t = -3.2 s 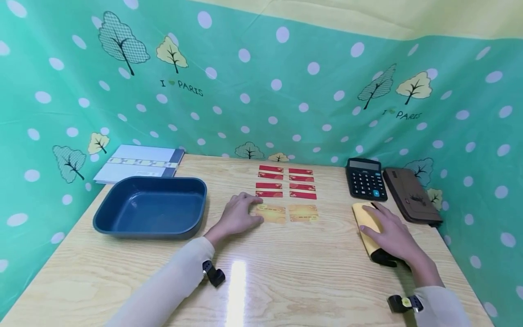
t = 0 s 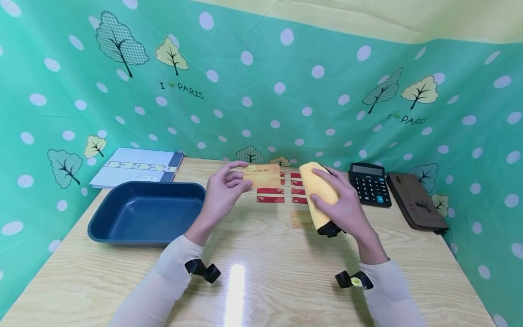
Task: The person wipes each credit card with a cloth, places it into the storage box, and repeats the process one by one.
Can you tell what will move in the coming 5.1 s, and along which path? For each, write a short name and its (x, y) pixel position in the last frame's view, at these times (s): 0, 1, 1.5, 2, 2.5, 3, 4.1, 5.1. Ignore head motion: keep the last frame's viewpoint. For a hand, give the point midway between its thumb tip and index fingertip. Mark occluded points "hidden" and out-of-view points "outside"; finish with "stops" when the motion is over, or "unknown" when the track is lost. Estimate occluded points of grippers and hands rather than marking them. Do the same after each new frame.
yellow cloth with black edging: (321, 197) (304, 195) (300, 197) (293, 200) (287, 202) (286, 204) (298, 199) (311, 193)
gold credit card: (261, 176) (269, 179) (268, 182) (271, 184) (267, 185) (266, 184) (274, 184) (271, 178)
left hand: (247, 175) (253, 177) (257, 179) (259, 182) (259, 182) (261, 181) (259, 181) (253, 180)
right hand: (311, 184) (295, 183) (290, 184) (282, 189) (278, 192) (276, 192) (289, 185) (302, 180)

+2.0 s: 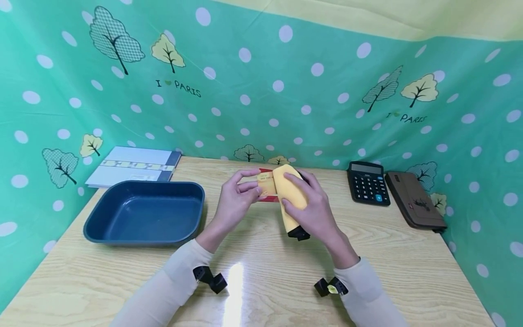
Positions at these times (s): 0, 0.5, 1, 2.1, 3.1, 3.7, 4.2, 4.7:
yellow cloth with black edging: (291, 200) (286, 202) (285, 204) (296, 199) (309, 193) stops
gold credit card: (269, 183) (265, 184) (264, 183) (273, 184) (269, 177) (264, 168) (264, 171) (265, 176)
left hand: (258, 181) (258, 182) (259, 181) (257, 181) (251, 179) (248, 174) stops
right hand: (281, 188) (276, 191) (275, 192) (287, 184) (300, 179) stops

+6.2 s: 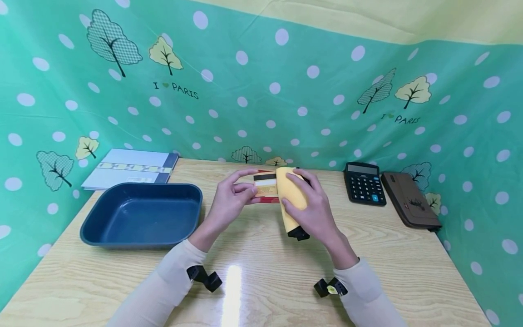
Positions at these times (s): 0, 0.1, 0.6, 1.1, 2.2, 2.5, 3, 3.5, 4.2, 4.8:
yellow cloth with black edging: (293, 201) (291, 202) (281, 209) (284, 208) (312, 196) (312, 195) (314, 195) (314, 195) (318, 193) (323, 191)
gold credit card: (267, 184) (267, 185) (261, 190) (263, 190) (256, 183) (221, 183) (176, 195) (164, 208) (163, 208) (167, 212)
left hand: (254, 181) (255, 182) (259, 185) (259, 186) (235, 176) (197, 174) (150, 187) (139, 200) (137, 201) (136, 195)
right hand: (282, 189) (280, 190) (268, 197) (272, 195) (302, 179) (304, 179) (305, 179) (306, 179) (310, 177) (316, 174)

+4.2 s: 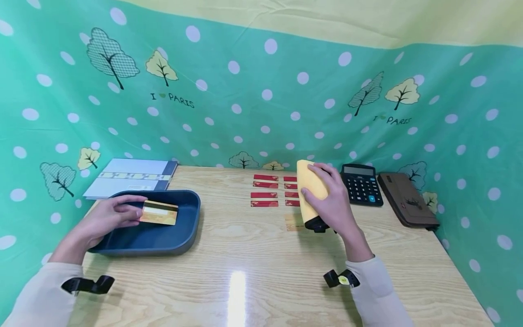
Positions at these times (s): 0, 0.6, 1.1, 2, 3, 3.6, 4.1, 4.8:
yellow cloth with black edging: (311, 194) (317, 192) (337, 191) (357, 194) (367, 192) (366, 192) (363, 193) (342, 192)
gold credit card: (295, 223) (295, 223) (295, 223) (295, 223) (299, 219) (299, 221) (288, 216) (258, 184)
left hand: (137, 207) (136, 202) (188, 195) (282, 218) (288, 224) (287, 226) (277, 216) (246, 185)
right hand: (303, 179) (309, 176) (329, 175) (352, 177) (363, 175) (361, 175) (357, 176) (335, 177)

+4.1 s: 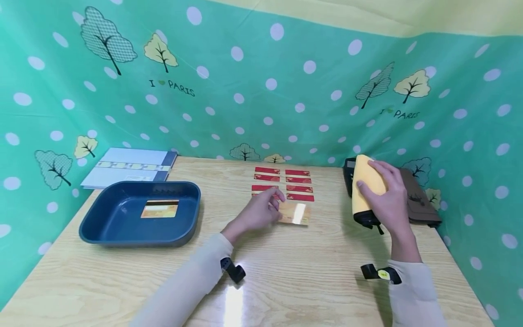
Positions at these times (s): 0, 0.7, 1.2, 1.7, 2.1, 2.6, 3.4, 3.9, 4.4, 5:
yellow cloth with black edging: (368, 189) (347, 188) (311, 186) (296, 192) (288, 195) (280, 200) (287, 197) (301, 189) (308, 188) (307, 189)
gold credit card: (293, 213) (266, 180) (264, 179) (265, 179) (264, 178) (259, 181) (265, 181) (269, 176) (266, 171) (265, 170)
left hand: (279, 211) (248, 178) (247, 176) (248, 176) (252, 175) (257, 177) (256, 177) (249, 173) stops
right hand: (363, 172) (340, 172) (302, 171) (286, 178) (278, 182) (268, 188) (276, 183) (293, 175) (299, 172) (298, 173)

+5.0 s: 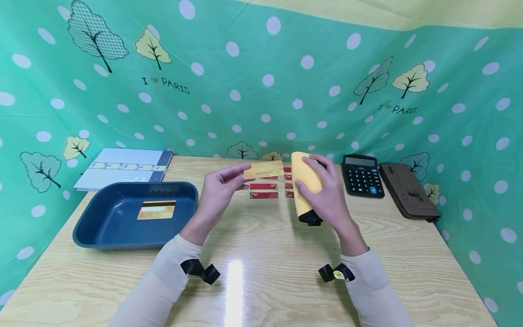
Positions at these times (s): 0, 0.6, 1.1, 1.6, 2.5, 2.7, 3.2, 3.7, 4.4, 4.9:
yellow cloth with black edging: (306, 187) (306, 187) (305, 187) (301, 189) (290, 194) (286, 196) (279, 201) (280, 201) (299, 190) (305, 188)
gold credit card: (264, 169) (261, 170) (263, 173) (262, 173) (263, 175) (262, 177) (257, 180) (259, 181) (268, 177) (235, 177)
left hand: (244, 171) (243, 172) (244, 173) (243, 170) (249, 173) (251, 174) (255, 178) (256, 178) (251, 176) (214, 172)
right hand: (297, 171) (297, 172) (296, 172) (292, 174) (280, 181) (276, 183) (267, 189) (268, 187) (289, 175) (296, 172)

